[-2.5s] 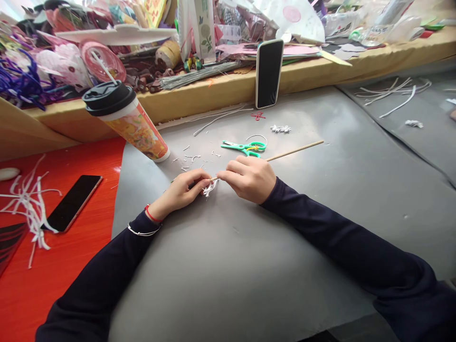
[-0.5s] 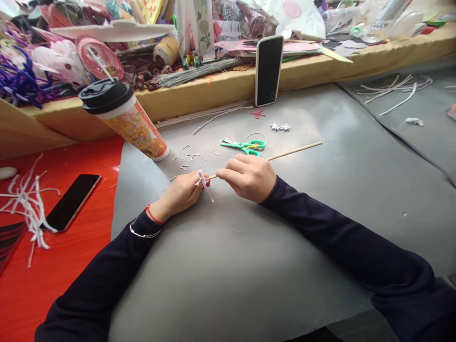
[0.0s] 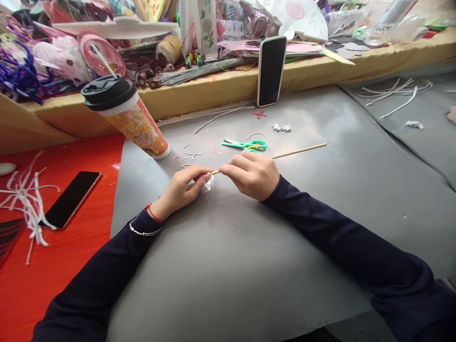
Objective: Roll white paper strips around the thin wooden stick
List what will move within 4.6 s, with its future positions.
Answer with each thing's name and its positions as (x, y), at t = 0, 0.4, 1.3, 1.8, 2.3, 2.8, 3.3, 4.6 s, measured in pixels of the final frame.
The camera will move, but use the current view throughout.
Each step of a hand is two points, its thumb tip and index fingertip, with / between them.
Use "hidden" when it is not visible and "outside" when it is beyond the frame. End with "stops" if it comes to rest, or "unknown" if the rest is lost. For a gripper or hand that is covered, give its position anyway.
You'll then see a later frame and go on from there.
left hand: (208, 178)/(216, 174) (206, 179)/(211, 178) (207, 179)/(211, 182) stops

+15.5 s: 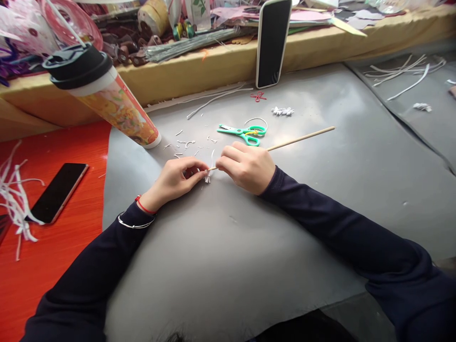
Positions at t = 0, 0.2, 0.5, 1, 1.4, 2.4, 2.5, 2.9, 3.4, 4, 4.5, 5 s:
thin wooden stick: (271, 149) (272, 148) (264, 153) (250, 161) (249, 160) (247, 156) (252, 152) (268, 148) (281, 144) (277, 152) (269, 160) (262, 162)
left hand: (207, 173)/(208, 173) (208, 174)/(208, 172) (206, 169)/(208, 164) (212, 171)/(212, 164) (213, 168)/(211, 168) (209, 169)/(208, 163) (208, 168)/(206, 163) (208, 168)/(206, 163) (210, 169)/(208, 165) (211, 169)/(212, 164) (208, 162)/(211, 154) (209, 167)/(209, 157)
right hand: (223, 161)/(222, 166) (222, 161)/(222, 166) (224, 160)/(222, 156) (215, 167)/(215, 166) (213, 165)/(215, 167) (213, 165)/(217, 156) (217, 163)/(220, 151) (221, 162)/(225, 159) (223, 162)/(228, 163) (225, 160)/(213, 159) (227, 161)/(210, 159) (217, 166)/(208, 158)

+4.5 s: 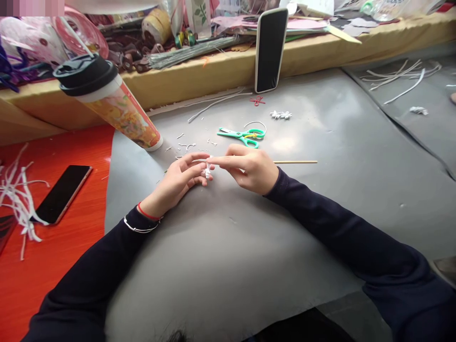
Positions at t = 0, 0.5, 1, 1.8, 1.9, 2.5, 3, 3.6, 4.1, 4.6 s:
thin wooden stick: (266, 162) (260, 165) (263, 151) hidden hidden hidden hidden hidden hidden hidden
left hand: (208, 164)/(211, 157) (209, 169)/(209, 159) (212, 172)/(207, 163) (207, 172)/(206, 165) (208, 172)/(206, 166) (208, 174)/(207, 168) (207, 173)/(206, 167) (209, 174)/(208, 169) stops
right hand: (226, 164)/(209, 162) (217, 168)/(208, 161) (216, 168)/(207, 165) (218, 166)/(210, 165) (217, 167)/(211, 166) (216, 170)/(211, 170) (215, 171)/(206, 168) (218, 172)/(211, 168) (219, 176)/(213, 170) (220, 172)/(208, 171)

